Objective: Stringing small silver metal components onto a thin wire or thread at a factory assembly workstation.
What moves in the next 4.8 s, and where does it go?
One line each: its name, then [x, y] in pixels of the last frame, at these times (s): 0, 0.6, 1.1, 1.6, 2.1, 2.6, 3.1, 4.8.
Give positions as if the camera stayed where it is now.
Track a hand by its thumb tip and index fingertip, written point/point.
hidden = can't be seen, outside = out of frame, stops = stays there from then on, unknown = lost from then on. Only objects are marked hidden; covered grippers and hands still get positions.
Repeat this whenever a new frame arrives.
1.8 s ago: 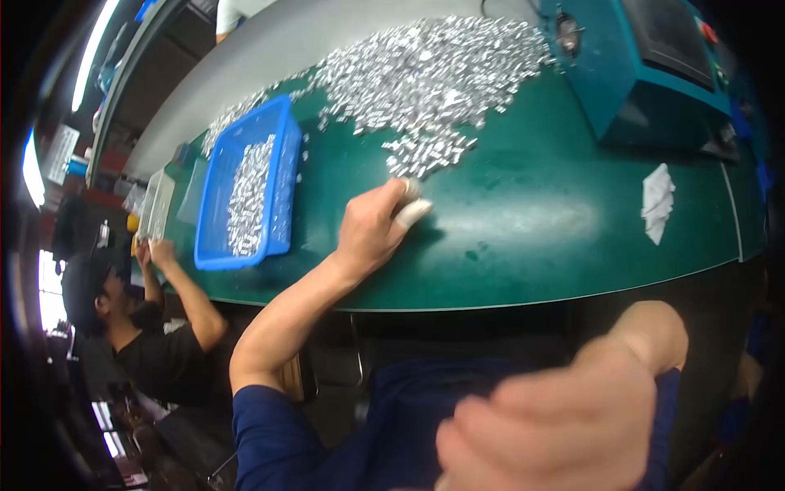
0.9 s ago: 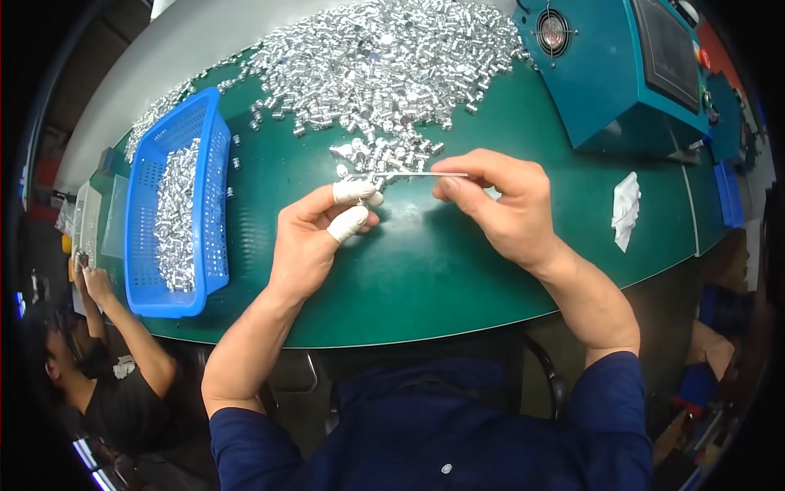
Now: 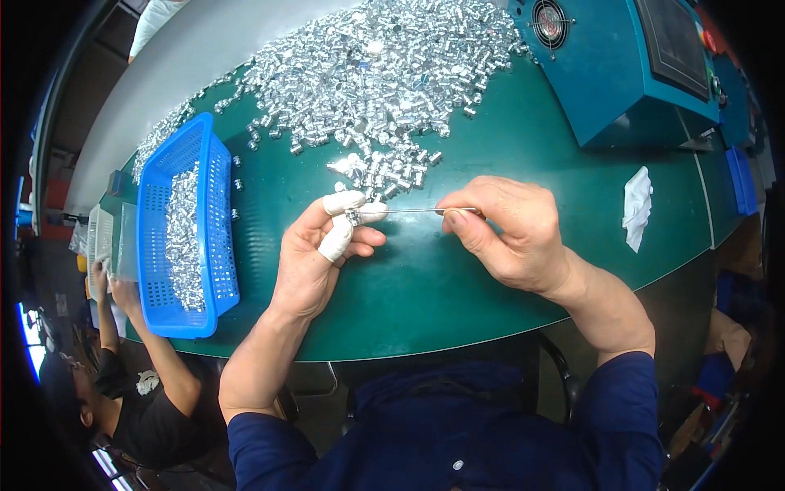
right hand: [451, 215]/[449, 210] [454, 205]/[442, 201] [453, 194]/[438, 196] [446, 210]/[430, 213] [450, 204]/[445, 179] [446, 209]/[442, 189] [447, 204]/[445, 190] [437, 206]/[434, 199]

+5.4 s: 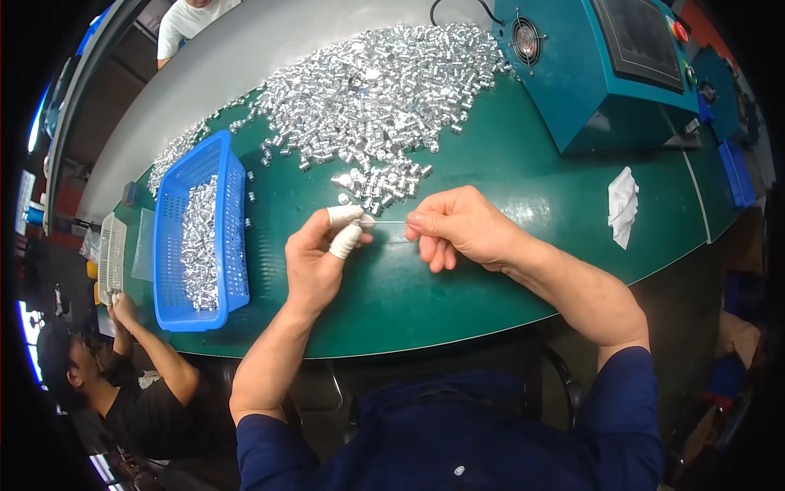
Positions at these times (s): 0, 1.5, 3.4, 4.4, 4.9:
thin metal wire tool with looped end: [394, 222] [403, 235] [398, 192] [395, 218] [394, 214]
small silver metal cylinder: [362, 223] [367, 235] [363, 205] [364, 226] [363, 218]
left hand: [358, 229]/[360, 212] [361, 238]/[363, 219] [358, 209]/[364, 200] [361, 230]/[362, 216] [361, 225]/[365, 213]
right hand: [412, 221]/[410, 229] [420, 224]/[427, 244] outside [416, 212]/[416, 227] [420, 208]/[417, 204]

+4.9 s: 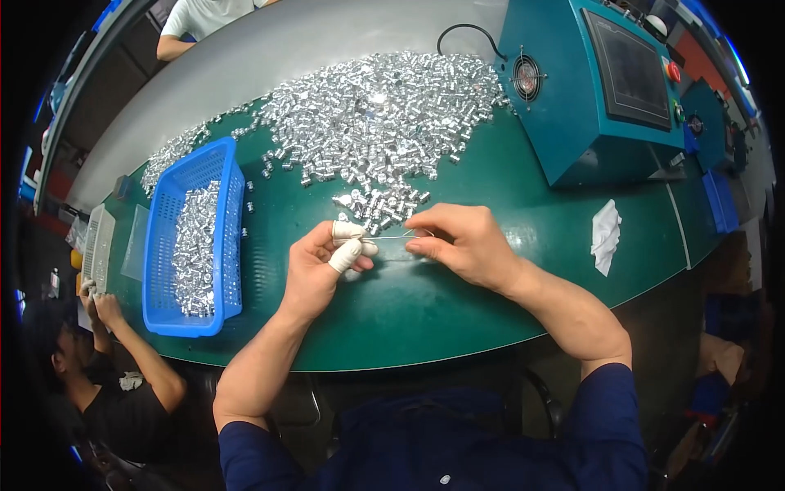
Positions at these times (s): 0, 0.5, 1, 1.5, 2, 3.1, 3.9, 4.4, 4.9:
thin metal wire tool with looped end: [390, 237] [392, 242] [390, 241] [392, 242] [385, 241] [410, 237] [412, 229] [408, 237] [413, 231]
small silver metal cylinder: [359, 239] [361, 243] [362, 246] [364, 247] [358, 245] [374, 240] stops
left hand: [358, 245]/[362, 234] [358, 247]/[361, 237] [359, 253]/[363, 238] [356, 250]/[359, 239] [356, 248]/[359, 236] [371, 244]/[378, 236] stops
right hand: [415, 233]/[412, 229] [412, 245]/[418, 236] [409, 238]/[414, 240] [410, 253]/[411, 260] [404, 264]/[407, 261] [432, 252]/[426, 238] [423, 235]/[421, 234] [428, 228]/[430, 244] [434, 215]/[439, 235]

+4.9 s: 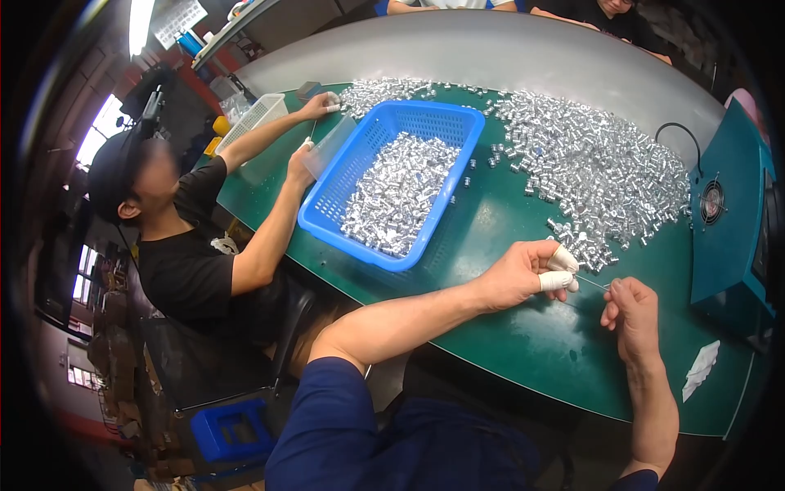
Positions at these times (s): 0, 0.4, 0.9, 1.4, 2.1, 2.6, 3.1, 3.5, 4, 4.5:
small silver metal cylinder: [573, 274] [570, 261] [549, 257] [547, 261] [563, 264] [571, 273] [570, 273] [573, 275] [562, 278] [563, 274]
left hand: [570, 277]/[576, 270] [565, 262]/[571, 255] [549, 271]/[550, 251] [549, 277]/[548, 255] [558, 278]/[562, 264] [568, 281]/[571, 270] [567, 280]/[568, 273] [571, 281]/[572, 275] [564, 288]/[565, 275] [561, 280]/[563, 267]
right hand: [616, 280]/[609, 299] [632, 281]/[622, 291] [620, 297]/[623, 292] [614, 300]/[618, 298] [622, 278]/[614, 279] [630, 295]/[620, 286] [633, 280]/[618, 276] [617, 295]/[618, 277] [605, 293]/[595, 298] [604, 292]/[594, 301]

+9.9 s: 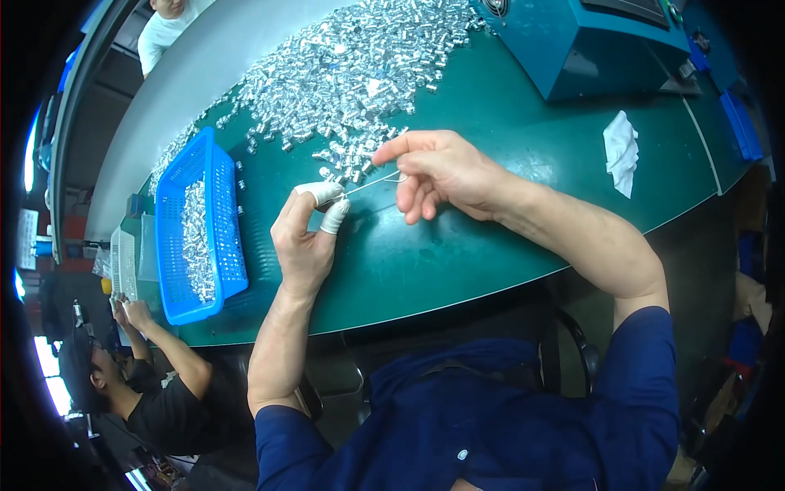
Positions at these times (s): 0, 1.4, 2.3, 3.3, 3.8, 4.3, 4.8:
thin metal wire tool with looped end: [377, 182] [374, 153] [354, 193] [360, 200] [362, 202] [355, 207] [380, 215]
small silver metal cylinder: hidden hidden [319, 210] [329, 213] [332, 216] [335, 215] [358, 221]
left hand: [345, 202]/[336, 192] [289, 213]/[283, 201] [318, 217]/[317, 199] [330, 221]/[324, 204] [331, 225]/[326, 207] [337, 224]/[333, 207] [360, 227]/[352, 216]
right hand: [390, 159]/[378, 167] [397, 141]/[403, 163] [385, 187]/[380, 179] [392, 185]/[396, 186] [392, 185]/[398, 186] [391, 198]/[394, 194] [393, 194]/[400, 210]

